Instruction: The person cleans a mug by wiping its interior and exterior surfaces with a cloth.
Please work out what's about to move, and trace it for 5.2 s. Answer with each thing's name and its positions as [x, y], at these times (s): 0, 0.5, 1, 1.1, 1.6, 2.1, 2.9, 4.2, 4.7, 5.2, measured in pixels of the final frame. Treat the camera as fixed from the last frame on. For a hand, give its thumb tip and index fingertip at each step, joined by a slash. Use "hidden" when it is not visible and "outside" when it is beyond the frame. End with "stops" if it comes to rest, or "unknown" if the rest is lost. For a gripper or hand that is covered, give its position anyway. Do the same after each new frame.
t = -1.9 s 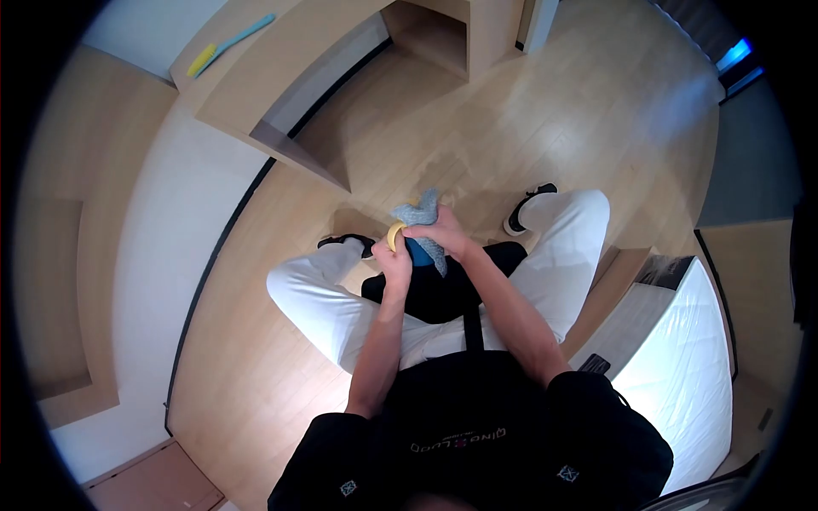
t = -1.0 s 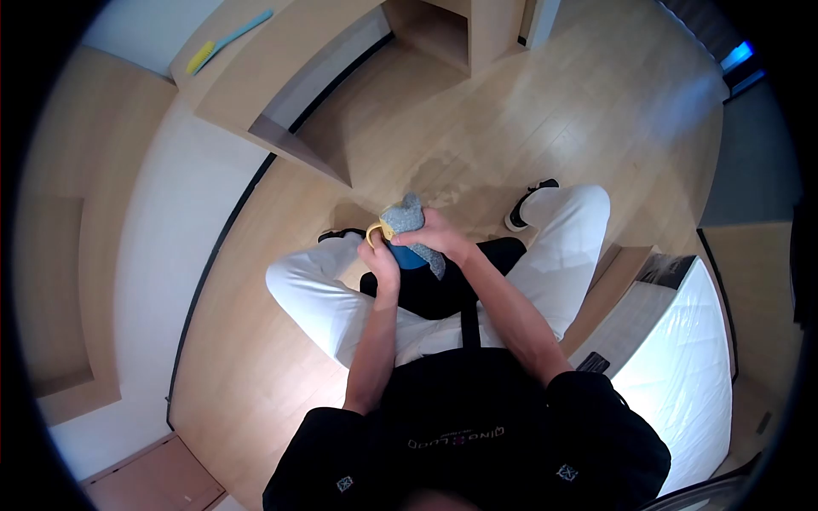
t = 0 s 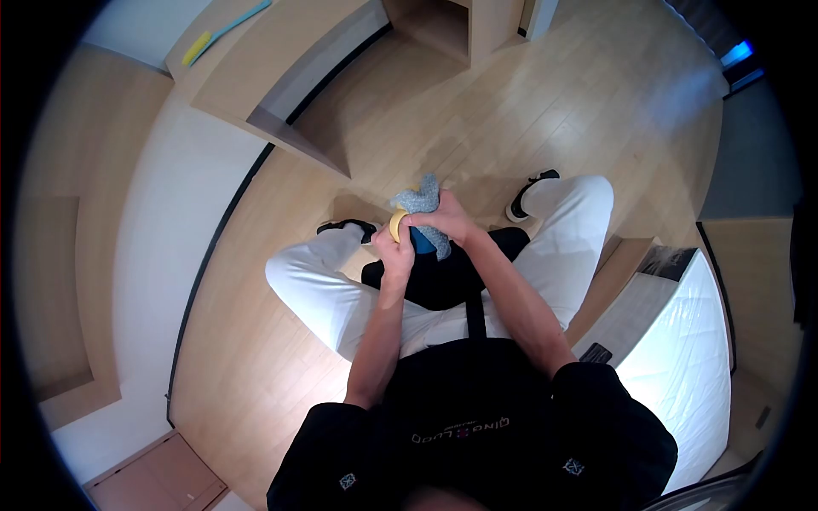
left hand: [404, 218]/[405, 222] [397, 217]/[406, 228] [382, 219]/[393, 217] [381, 217]/[391, 222] [382, 217]/[394, 217] [376, 219]/[386, 222] [384, 214]/[391, 218] [389, 217]/[399, 228] [387, 224]/[390, 221] [386, 221]/[397, 222]
right hand: [407, 221]/[410, 195] [420, 221]/[412, 204] [408, 227]/[400, 210] [411, 234]/[401, 207] [410, 229]/[404, 207] [403, 232]/[396, 209] [418, 207]/[411, 194] [412, 221]/[407, 198] [398, 223]/[416, 189] [413, 223]/[405, 199]

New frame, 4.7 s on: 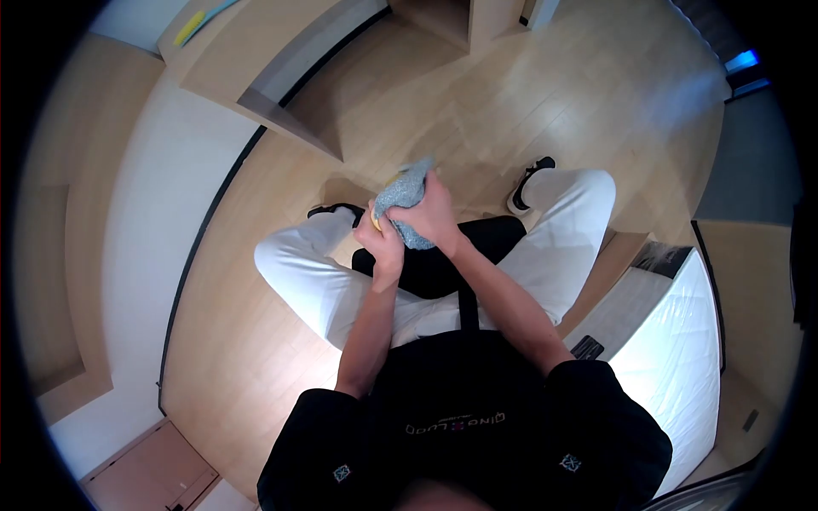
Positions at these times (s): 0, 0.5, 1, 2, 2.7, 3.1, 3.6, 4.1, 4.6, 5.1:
blue and yellow mug: [401, 212] [406, 224] [405, 219] [399, 220] [380, 200] stops
gray cleaning cloth: [405, 198] [413, 200] [407, 197] [409, 205] [421, 193] [447, 176] [485, 192] [488, 187] [466, 174] [461, 174]
left hand: [379, 209]/[382, 206] [378, 206]/[390, 207] [375, 206]/[385, 207] [377, 204]/[389, 206] [360, 202]/[373, 191] stops
right hand: [391, 209]/[410, 173] [406, 209]/[399, 183] [395, 208]/[406, 172] [395, 204]/[399, 181] [429, 165]/[406, 167] [483, 146]/[447, 129] [505, 143]/[475, 121] [506, 148]/[479, 131] [494, 141]/[448, 128] [458, 143]/[437, 135]

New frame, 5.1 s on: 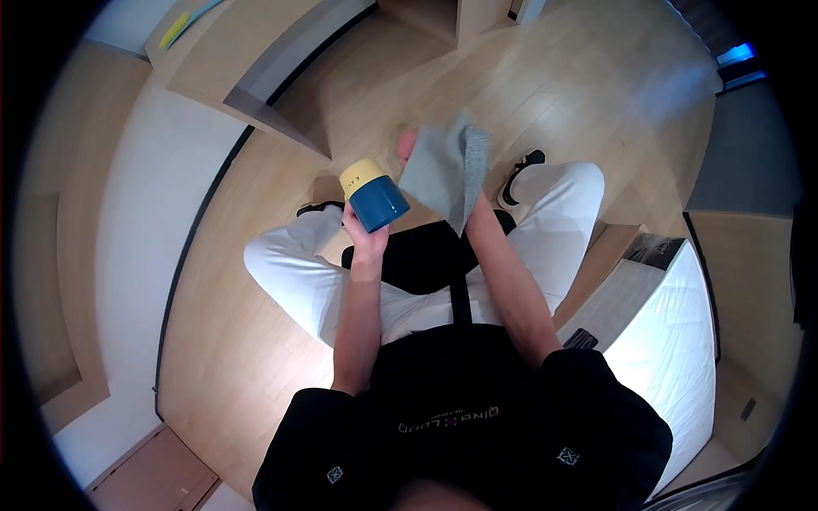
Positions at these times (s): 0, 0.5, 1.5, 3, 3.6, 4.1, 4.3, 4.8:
blue and yellow mug: [373, 194] [393, 199] [395, 183] [383, 188] [374, 179] stops
gray cleaning cloth: [447, 169] [442, 179] [429, 177] [400, 189] [422, 179] [433, 177] [432, 182] [439, 169]
left hand: [352, 196]/[364, 187] [365, 191]/[366, 209] [371, 184]/[371, 201] [365, 187]/[374, 193] [349, 187]/[364, 180] [348, 186]/[361, 197] stops
right hand: [445, 137]/[423, 130] [428, 141]/[414, 141] [425, 167]/[413, 167] [390, 197]/[396, 171] [433, 149]/[411, 148] [438, 145]/[435, 158] [439, 145]/[434, 160] [457, 143]/[442, 144]

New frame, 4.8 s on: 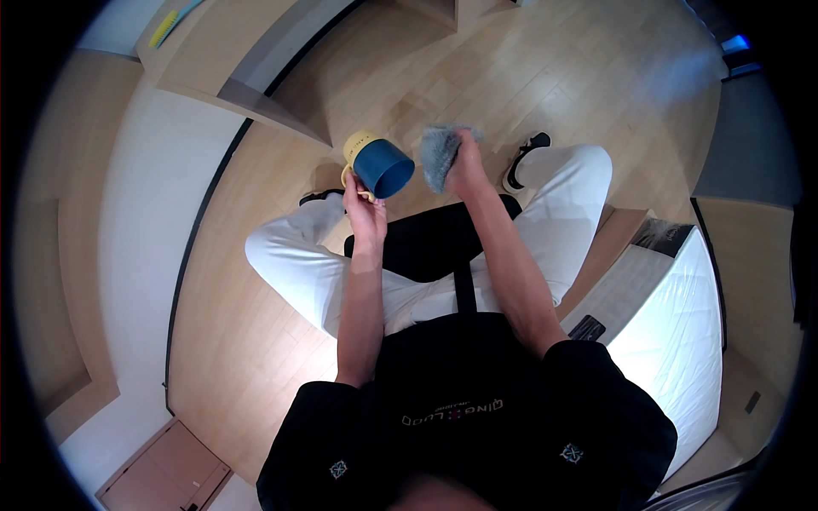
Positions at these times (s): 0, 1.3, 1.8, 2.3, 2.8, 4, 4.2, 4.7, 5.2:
blue and yellow mug: [377, 164] [370, 159] [404, 156] [400, 159] [395, 184] [392, 173] [401, 172] [415, 176] [420, 176]
gray cleaning cloth: [440, 153] [389, 176] [431, 175] [424, 190] [411, 183] [426, 189] [432, 187] [445, 152] hidden
left hand: [345, 176]/[358, 187] [351, 174]/[359, 176] [386, 169]/[389, 182] [368, 166]/[384, 179] [367, 168]/[383, 180] [395, 176]/[361, 153] [409, 181]/[376, 154] [395, 174]/[420, 174] [433, 199]/[415, 162]
right hand: [457, 126]/[441, 128] [392, 185]/[384, 171] [436, 139]/[418, 140] [389, 179]/[388, 173] [403, 213]/[401, 206] [419, 140]/[400, 154] [432, 137]/[423, 152] [425, 134]/[433, 154] [436, 130]/[446, 153]

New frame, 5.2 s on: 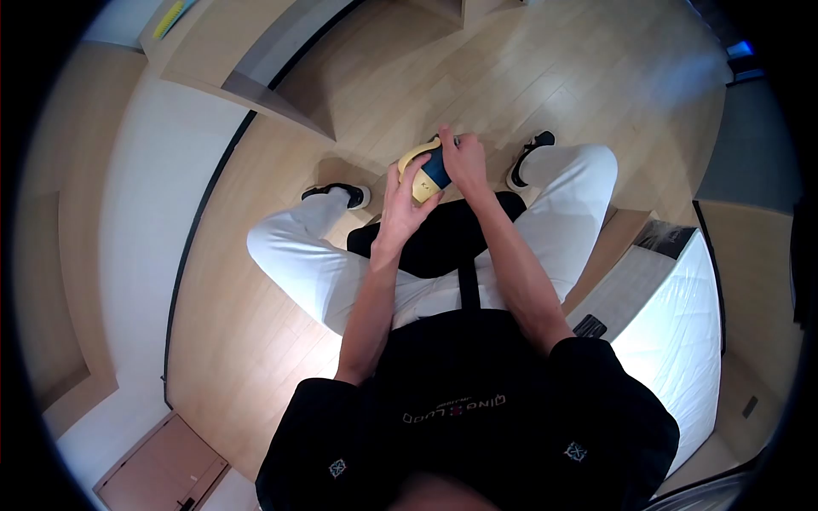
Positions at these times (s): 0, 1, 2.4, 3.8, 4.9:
gray cleaning cloth: hidden hidden [451, 146] [439, 163] [435, 158]
left hand: [440, 195]/[422, 157] [396, 167]/[432, 174] [389, 173]/[426, 178] [427, 186]/[398, 156] [431, 190]/[409, 157]
right hand: [445, 125]/[453, 149] [437, 128]/[440, 156] [474, 110]/[445, 130] [432, 153]/[433, 161] [424, 165]/[420, 158]

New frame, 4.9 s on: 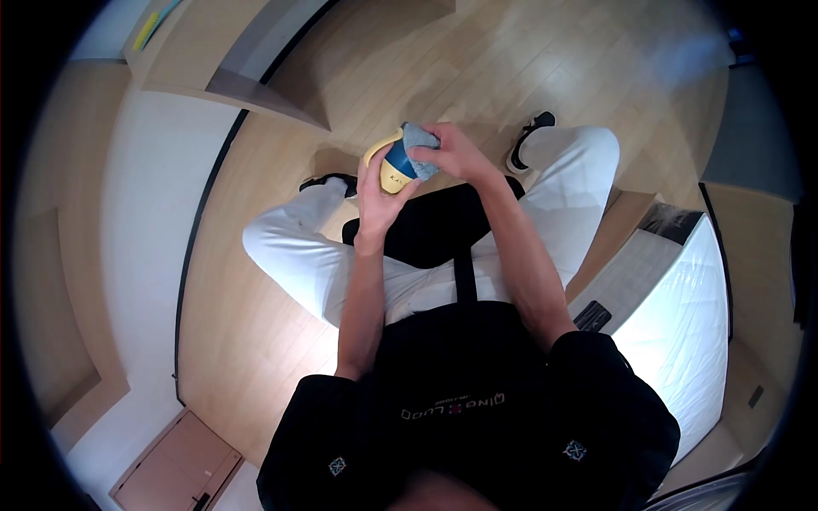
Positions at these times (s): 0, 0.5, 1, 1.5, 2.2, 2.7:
blue and yellow mug: [403, 160] [410, 152] [417, 147] [404, 165] [393, 164] [401, 158]
gray cleaning cloth: [421, 146] [432, 144] [438, 138] [412, 147] [413, 160] [405, 154]
left hand: [418, 179]/[394, 146] [421, 180]/[413, 150] [416, 181]/[428, 163] [383, 158]/[395, 161] [364, 153]/[391, 162] [371, 156]/[390, 154]
right hand: [409, 153]/[406, 147] [428, 119]/[424, 128] [432, 118]/[432, 131] [398, 154]/[405, 150] [398, 176]/[402, 172] [389, 165]/[411, 157]

